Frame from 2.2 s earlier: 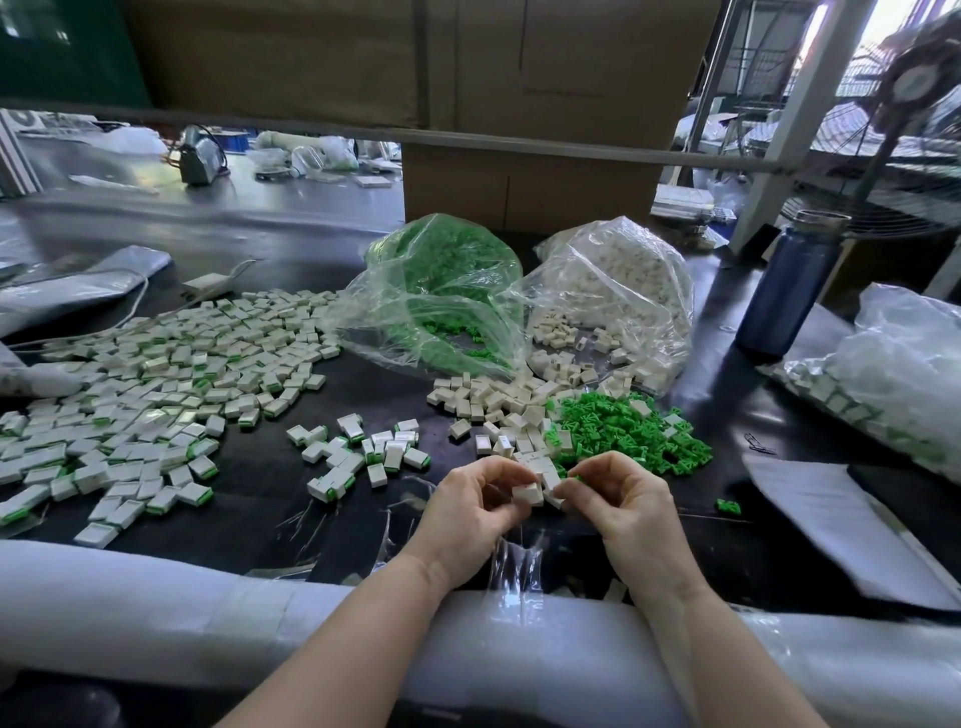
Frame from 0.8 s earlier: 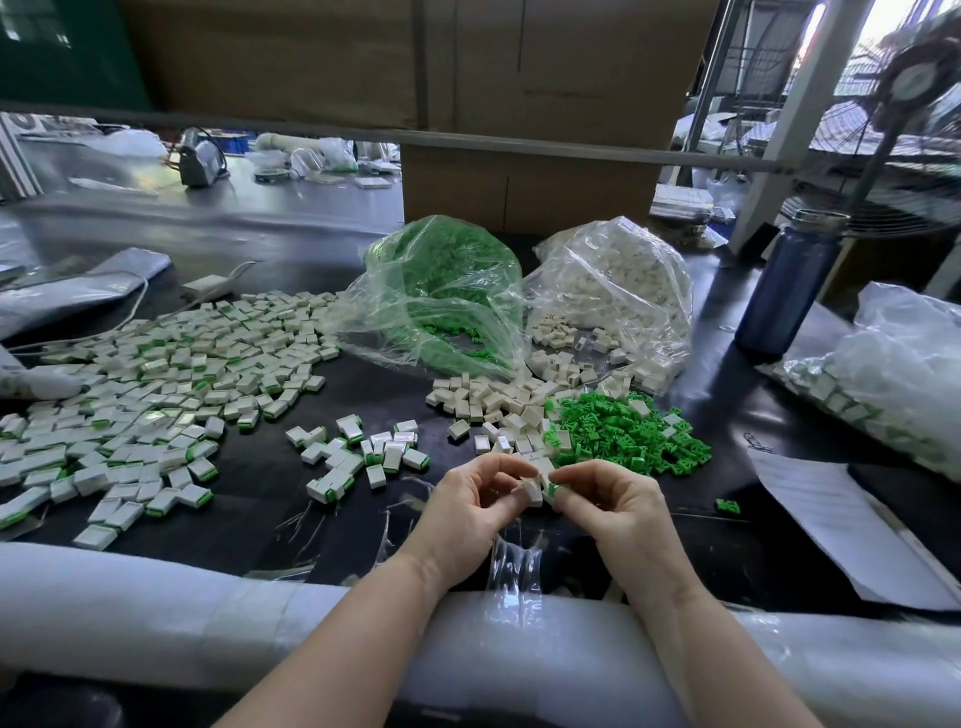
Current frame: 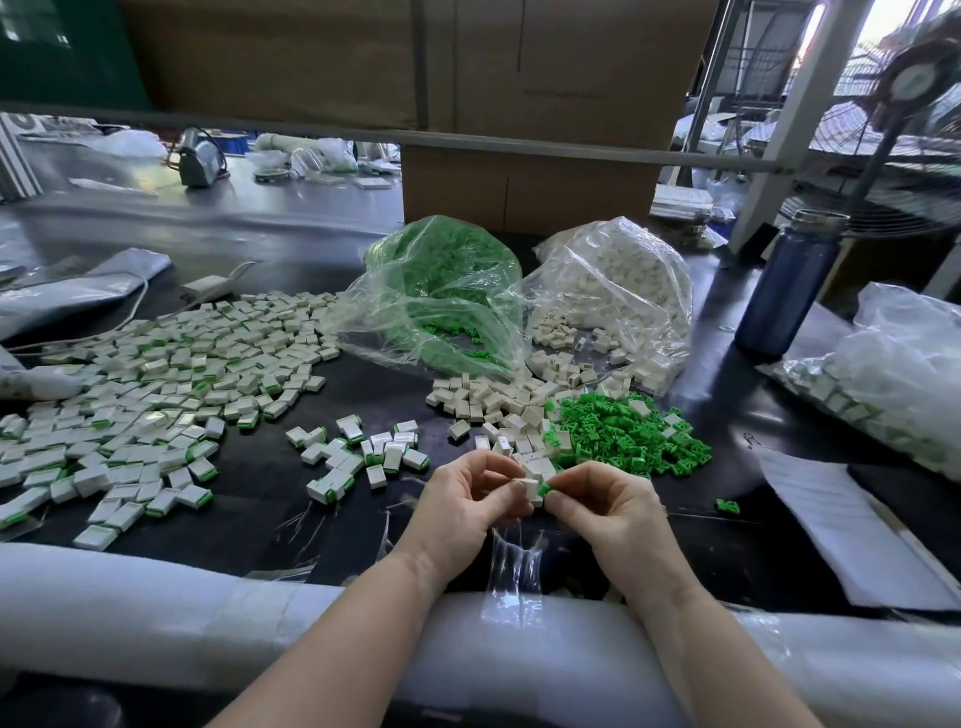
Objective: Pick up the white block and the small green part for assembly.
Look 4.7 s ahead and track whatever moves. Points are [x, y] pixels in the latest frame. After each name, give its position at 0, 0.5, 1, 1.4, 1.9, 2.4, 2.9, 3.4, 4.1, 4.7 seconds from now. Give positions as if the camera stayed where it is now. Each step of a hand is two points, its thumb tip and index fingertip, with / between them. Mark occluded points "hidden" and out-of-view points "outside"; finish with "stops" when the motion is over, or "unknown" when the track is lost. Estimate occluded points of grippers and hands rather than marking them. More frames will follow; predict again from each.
white plastic block: [529, 489] [533, 499] [536, 516] [537, 516] [536, 494] [536, 507] [537, 506] [530, 504] hidden hidden
small green plastic part: [542, 489] [542, 499] [542, 518] [544, 507] [545, 494] [544, 507] [540, 505] [536, 504] hidden hidden
left hand: [527, 486]/[528, 478] [533, 495]/[541, 486] [534, 511]/[547, 509] [535, 505]/[547, 502] [541, 489]/[544, 491] [538, 498]/[543, 508] [541, 498]/[545, 505] [538, 505]/[549, 504] [549, 520]/[566, 508] [550, 523]/[565, 511]
right hand: [539, 499]/[541, 494] [541, 500]/[540, 502] [537, 521]/[545, 510] [534, 519]/[544, 506] [543, 495]/[543, 494] [538, 505]/[544, 519] [534, 502]/[541, 515] [534, 506]/[542, 512] [535, 506]/[524, 519] [535, 511]/[525, 527]

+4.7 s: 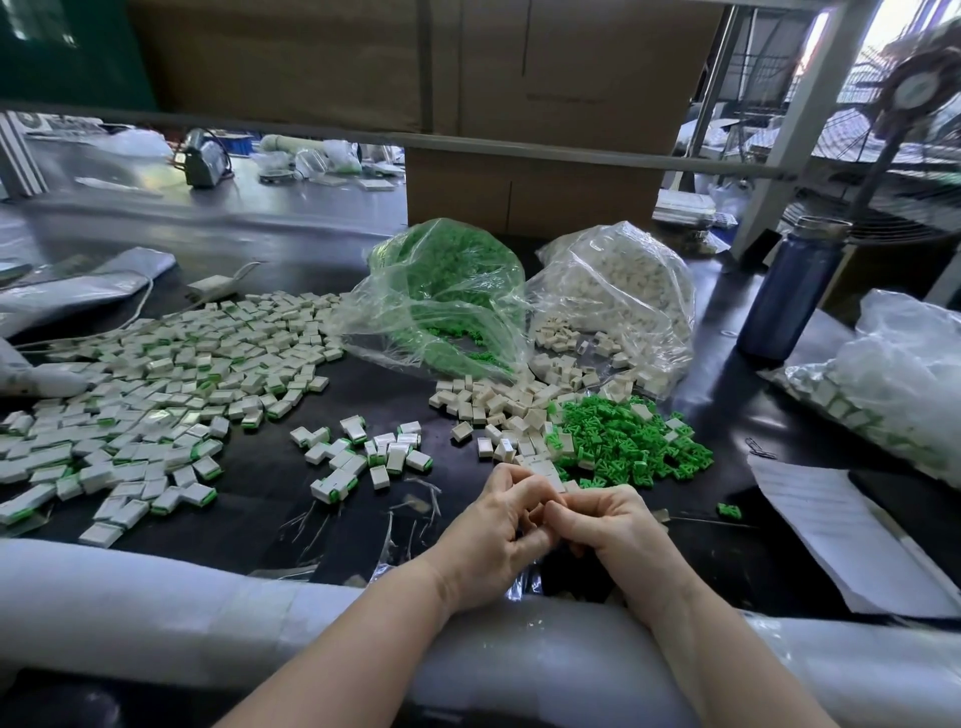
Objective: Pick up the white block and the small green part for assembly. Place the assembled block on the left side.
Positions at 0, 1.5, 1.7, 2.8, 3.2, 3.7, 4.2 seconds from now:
white plastic block: hidden [538, 504] [540, 500] [425, 443] stops
small green plastic part: hidden hidden hidden [590, 486] [588, 492] [571, 492] [551, 492]
left hand: [553, 524]/[567, 513] [553, 503]/[550, 503] [551, 500]/[548, 500] [512, 482]/[510, 440] [524, 496]/[523, 478] [522, 498]/[540, 473] [528, 485]/[533, 477]
right hand: [537, 513]/[528, 529] [541, 501]/[549, 508] [545, 492]/[548, 504] [589, 490]/[585, 460] [594, 478]/[587, 481] [561, 493]/[563, 478] [552, 496]/[550, 491]

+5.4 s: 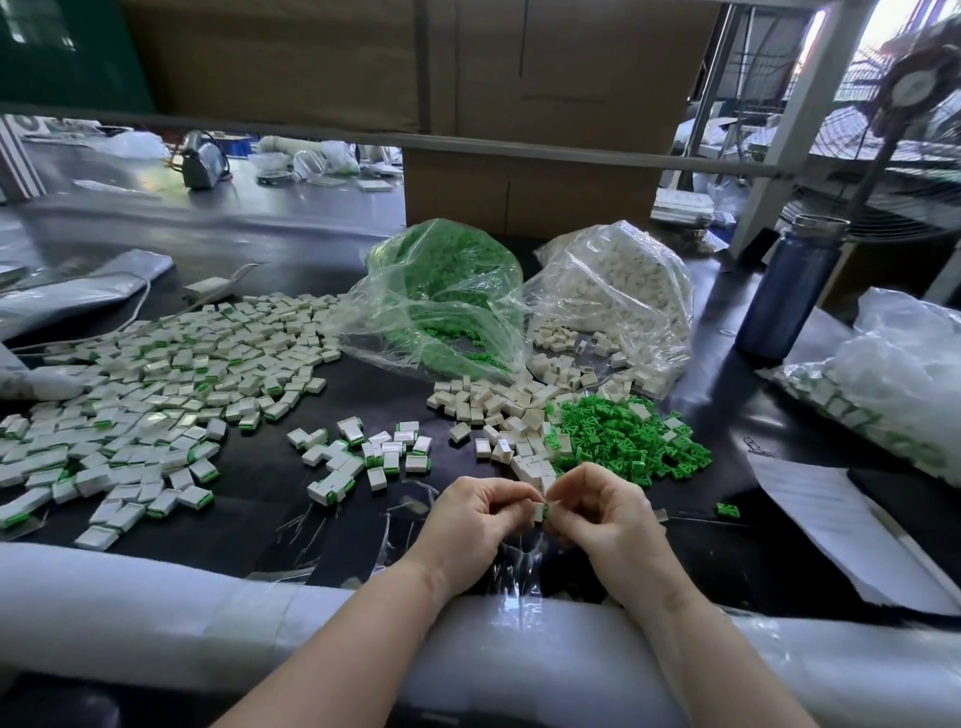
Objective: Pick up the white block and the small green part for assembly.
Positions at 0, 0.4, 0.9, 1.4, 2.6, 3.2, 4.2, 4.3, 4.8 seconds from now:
left hand: [536, 501]/[549, 500] [536, 511]/[548, 510] [539, 508]/[547, 494] [535, 498]/[542, 500] [537, 503]/[546, 499] [542, 508]/[547, 509] [534, 505]/[553, 501] [540, 508]/[556, 501] [549, 526]/[565, 515]
right hand: [542, 513]/[547, 502] [538, 527]/[546, 515] [548, 499]/[548, 501] [542, 504]/[544, 517] [542, 506]/[543, 518] [542, 516]/[546, 525] [543, 496]/[541, 496] [539, 489]/[528, 490] [535, 515]/[520, 522]

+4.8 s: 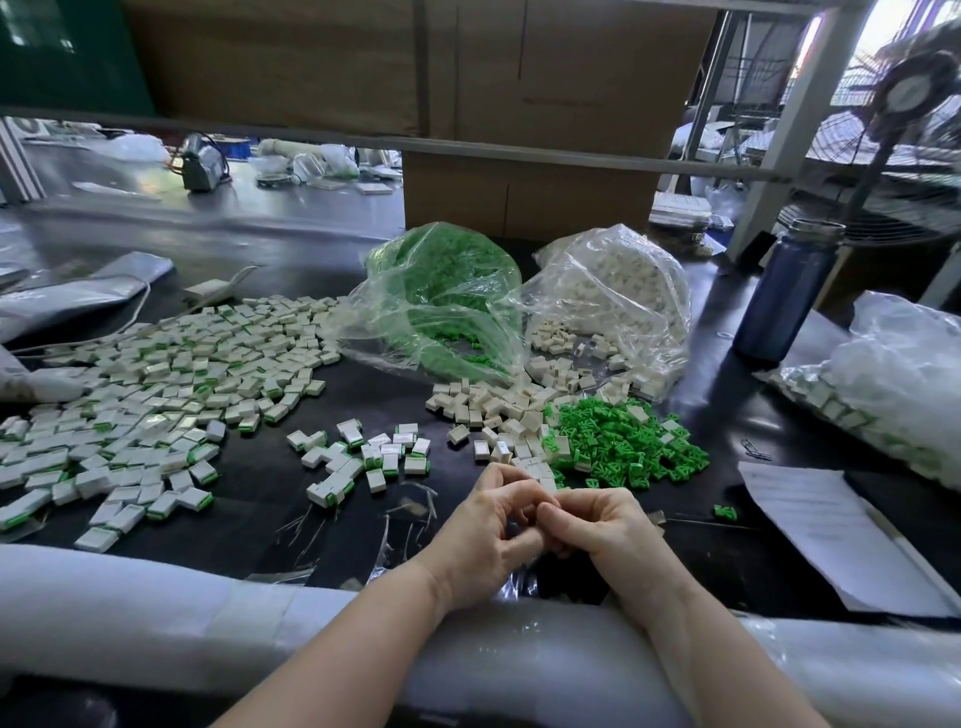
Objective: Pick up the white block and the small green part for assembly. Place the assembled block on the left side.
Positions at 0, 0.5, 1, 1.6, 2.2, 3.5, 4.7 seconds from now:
white plastic block: hidden hidden hidden [533, 506] [532, 508] [406, 468] [404, 471]
small green plastic part: hidden hidden hidden [539, 503] [537, 507] hidden [406, 484]
left hand: [547, 528]/[563, 516] [545, 531]/[564, 518] [543, 534]/[564, 521] [547, 508]/[549, 507] [541, 507]/[542, 503] [493, 479]/[486, 437] [530, 514]/[537, 507]
right hand: [533, 516]/[518, 524] [531, 516]/[522, 526] [529, 518]/[522, 527] [538, 505]/[543, 507] [534, 506]/[542, 511] [616, 490]/[593, 463] [576, 491]/[580, 484]

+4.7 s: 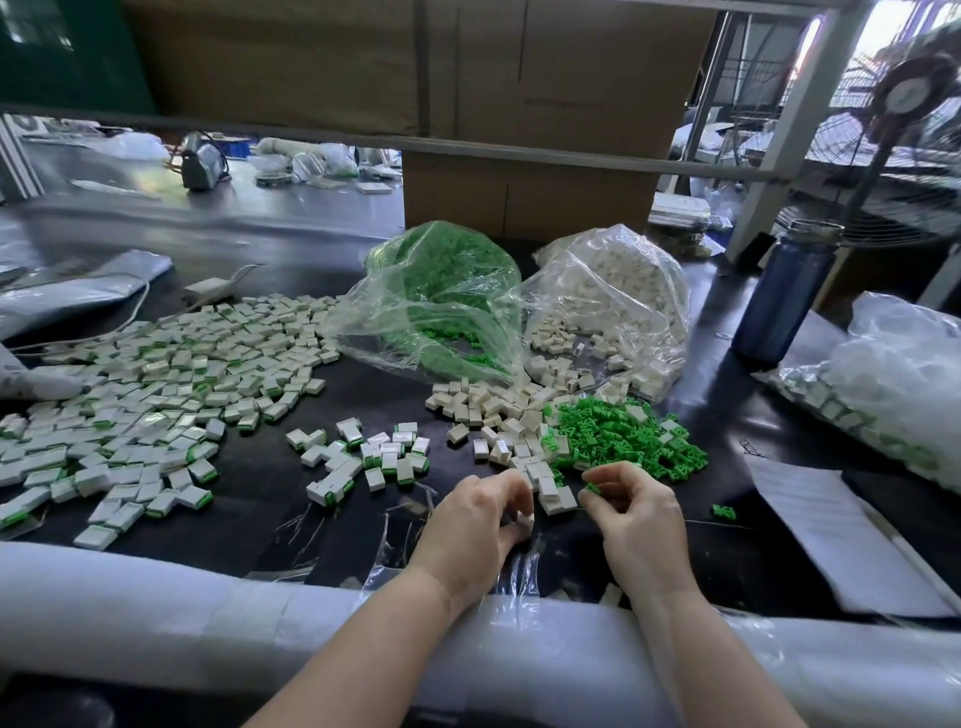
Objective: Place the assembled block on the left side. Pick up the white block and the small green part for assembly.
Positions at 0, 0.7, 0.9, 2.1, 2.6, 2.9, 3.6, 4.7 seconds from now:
small green plastic part: [592, 488] [545, 499] [543, 504] hidden [542, 510] [549, 505] [540, 515] [540, 520]
left hand: [530, 513]/[536, 506] [531, 499]/[532, 494] [531, 502]/[531, 497] [538, 522]/[546, 525] [536, 499]/[548, 496] [540, 502]/[542, 493] [538, 505]/[542, 513] [534, 507]/[541, 506]
right hand: [576, 491]/[579, 483] [541, 507]/[550, 504] [538, 510]/[551, 511] [540, 534]/[549, 521] [539, 511]/[547, 506] [546, 497]/[544, 505] [535, 512]/[541, 526] [536, 519]/[544, 532]

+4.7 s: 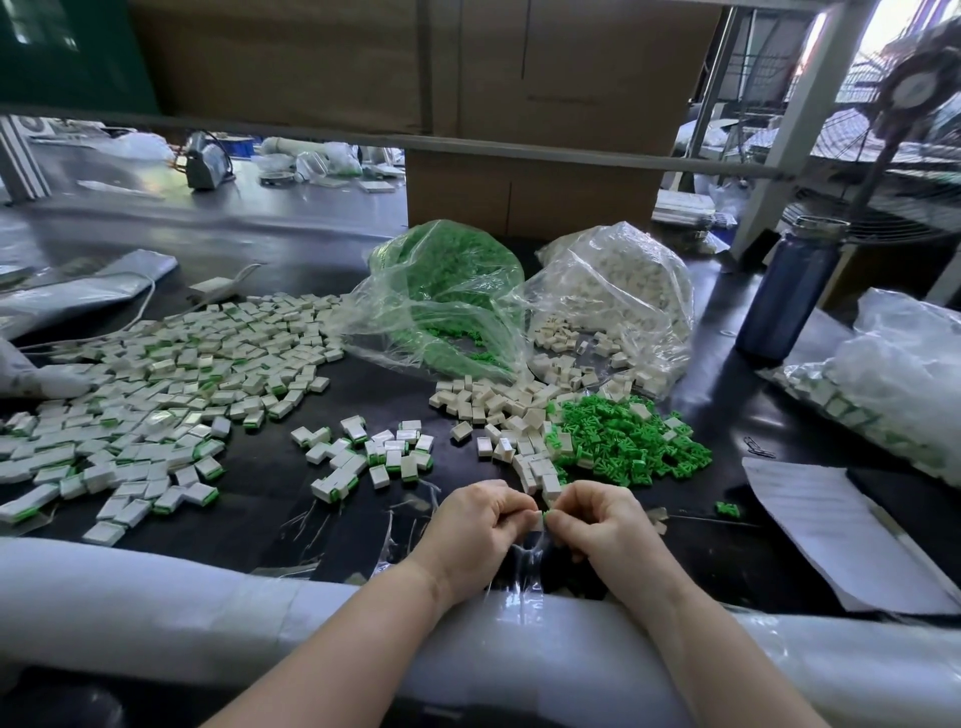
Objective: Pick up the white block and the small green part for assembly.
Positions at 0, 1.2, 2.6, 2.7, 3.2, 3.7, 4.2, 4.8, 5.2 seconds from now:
white plastic block: [538, 521] [540, 517] [539, 501] [541, 503] hidden hidden hidden hidden hidden
left hand: [537, 504]/[545, 503] [541, 507]/[548, 507] [543, 503]/[549, 500] [548, 502]/[552, 498] [554, 513]/[560, 506] [555, 523]/[567, 515] [557, 527]/[565, 521] [551, 530]/[560, 522] [560, 513]/[562, 509]
right hand: [540, 515]/[548, 528] [542, 512]/[544, 520] [548, 494]/[547, 496] [545, 483]/[533, 499] [538, 499]/[522, 513] [531, 508]/[525, 528] [533, 507]/[531, 531] [534, 507]/[530, 532] [533, 492]/[520, 517]

